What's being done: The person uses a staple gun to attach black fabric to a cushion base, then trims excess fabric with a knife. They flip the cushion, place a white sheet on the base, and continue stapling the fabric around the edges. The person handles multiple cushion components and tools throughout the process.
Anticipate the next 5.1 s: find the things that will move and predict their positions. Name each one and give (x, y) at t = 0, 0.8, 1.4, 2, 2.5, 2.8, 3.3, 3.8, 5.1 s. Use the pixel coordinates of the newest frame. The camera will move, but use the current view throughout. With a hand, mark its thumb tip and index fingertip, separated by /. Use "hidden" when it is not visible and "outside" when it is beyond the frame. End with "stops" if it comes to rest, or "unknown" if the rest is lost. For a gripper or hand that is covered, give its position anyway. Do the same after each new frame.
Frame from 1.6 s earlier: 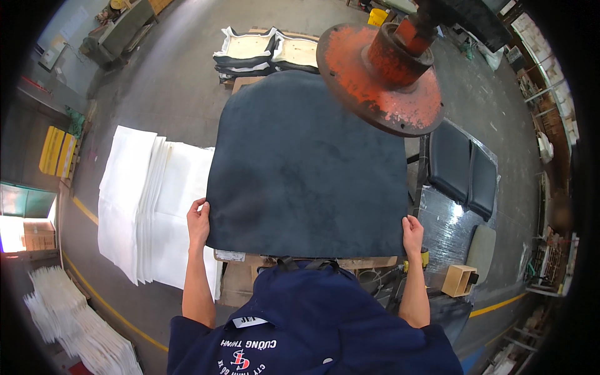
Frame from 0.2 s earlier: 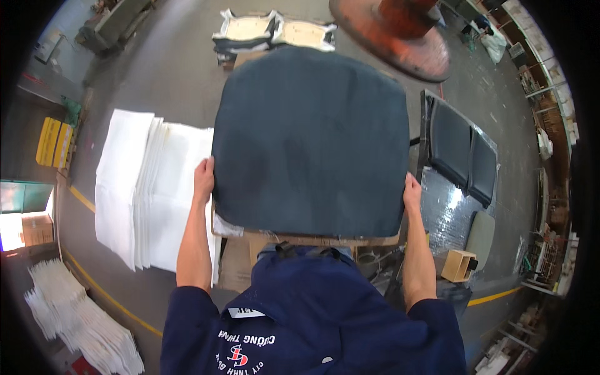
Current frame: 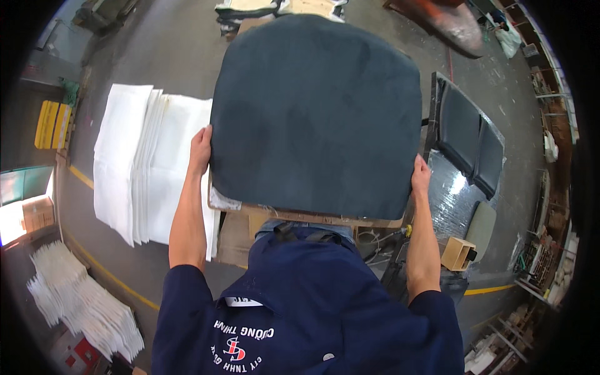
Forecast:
left hand: (210, 125)/(219, 129) (207, 126)/(214, 133) (208, 127)/(216, 133) (207, 130)/(214, 135) (208, 129)/(215, 136) (208, 130)/(215, 135) (207, 131)/(213, 135) (210, 138)/(196, 123) (250, 148)/(228, 126)
right hand: (418, 155)/(412, 152) (417, 160)/(412, 156) (416, 161)/(410, 157) (414, 159)/(409, 154) (417, 159)/(412, 154) (418, 160)/(412, 154) (416, 160)/(411, 154) (422, 166)/(433, 155) (372, 191)/(388, 171)

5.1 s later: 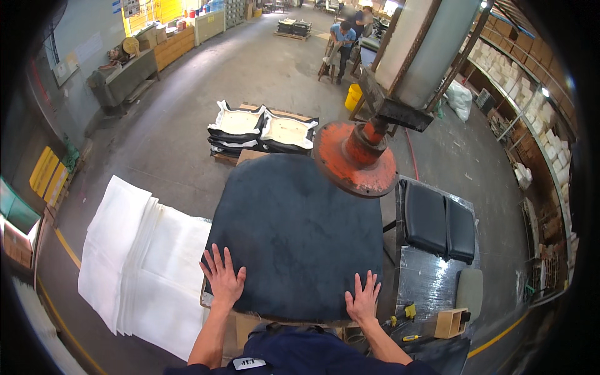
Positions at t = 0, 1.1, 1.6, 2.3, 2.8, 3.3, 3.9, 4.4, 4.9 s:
white padding sheet: (173, 277) (173, 277) (173, 277) (173, 277) (173, 277) (173, 277) (173, 277) (182, 320) (166, 317)
left hand: (242, 268)/(224, 249) (237, 274)/(222, 256) (234, 358)/(223, 351) outside (223, 374)/(220, 371) (228, 361)/(227, 360) (229, 358)/(228, 357) (229, 355)/(228, 355) outside
right hand: (347, 295)/(359, 276) (347, 296)/(356, 277) (292, 331)/(286, 319) (242, 341)/(238, 337) (211, 330)/(213, 332) (229, 309)/(228, 312) (215, 312)/(216, 316) (198, 317)/(199, 319) (173, 312)/(174, 313)

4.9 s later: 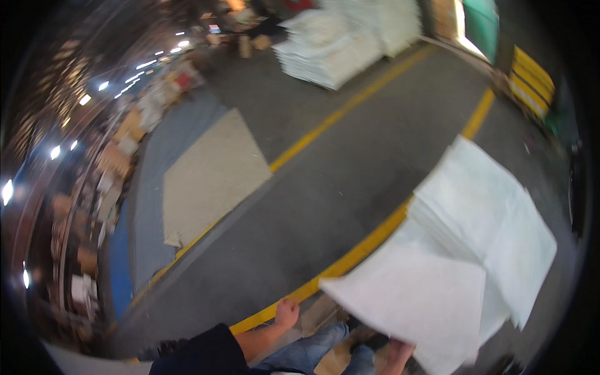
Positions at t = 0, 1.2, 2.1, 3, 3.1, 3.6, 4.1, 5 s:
white padding sheet: (417, 295) outside hidden hidden hidden hidden hidden hidden
left hand: (296, 304)/(297, 301) outside unknown

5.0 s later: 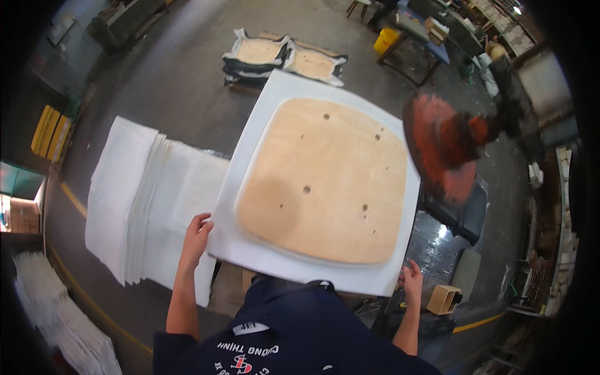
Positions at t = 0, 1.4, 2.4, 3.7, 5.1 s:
white padding sheet: (317, 186) (326, 187) (323, 204) (325, 186) (321, 189)
left hand: (211, 222)/(209, 215) (227, 225)/(228, 224) (216, 241)/(216, 233) (252, 153)/(245, 148) (249, 143)/(238, 134)
right hand: (405, 267)/(409, 261) (392, 258)/(389, 257) (404, 271)/(401, 277) (405, 199)/(406, 200) (415, 193)/(423, 191)

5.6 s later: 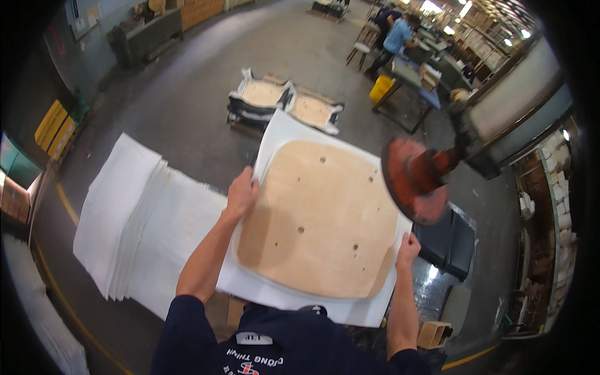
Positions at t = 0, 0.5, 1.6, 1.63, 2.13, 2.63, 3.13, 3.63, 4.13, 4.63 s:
white padding sheet: (314, 223) (310, 222) (308, 231) (309, 231) (304, 231) (312, 227) stops
left hand: (255, 180)/(250, 178) (244, 186)/(236, 176) (224, 250)/(223, 245) (224, 250)/(223, 246) (204, 263)/(199, 246) (274, 194)/(262, 175) (271, 190)/(258, 174) (271, 186)/(262, 169) (271, 192)/(262, 175) (273, 187)/(264, 171)
right hand: (406, 233)/(406, 232) (399, 241)/(401, 238) (387, 295)/(375, 292) (387, 295)/(375, 292) (386, 311)/(385, 302) (392, 233)/(402, 227) (384, 228)/(390, 227) (387, 227)/(394, 219) (385, 231)/(389, 229) (385, 232)/(394, 231)

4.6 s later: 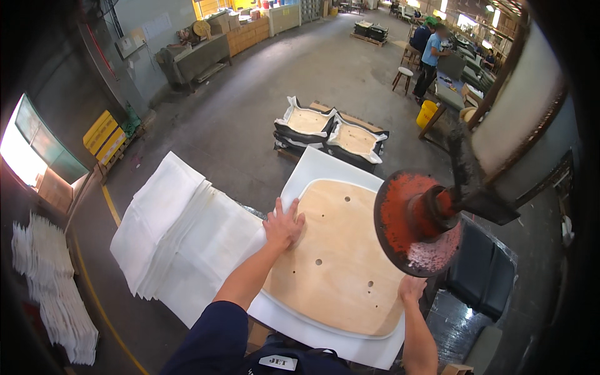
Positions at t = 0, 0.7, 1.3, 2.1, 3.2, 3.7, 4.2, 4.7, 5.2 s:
black fabric cover: hidden hidden hidden hidden (291, 322) (291, 322) (312, 333) (310, 330) (294, 319)
left hand: (302, 218)/(294, 201) (301, 216)/(293, 200) (301, 217)/(293, 200) (301, 217)/(294, 200) (300, 225)/(299, 207) (297, 222)/(296, 205) (226, 266)/(230, 266) (235, 268)/(234, 264) (211, 280)/(212, 279)
right hand: (413, 271)/(423, 271) (412, 266)/(421, 259) (413, 265)/(422, 259) (412, 267)/(422, 259) (401, 271)/(411, 259) (401, 274)/(413, 261) (396, 334)/(401, 328) (391, 336)/(387, 337) (379, 344)/(375, 344)

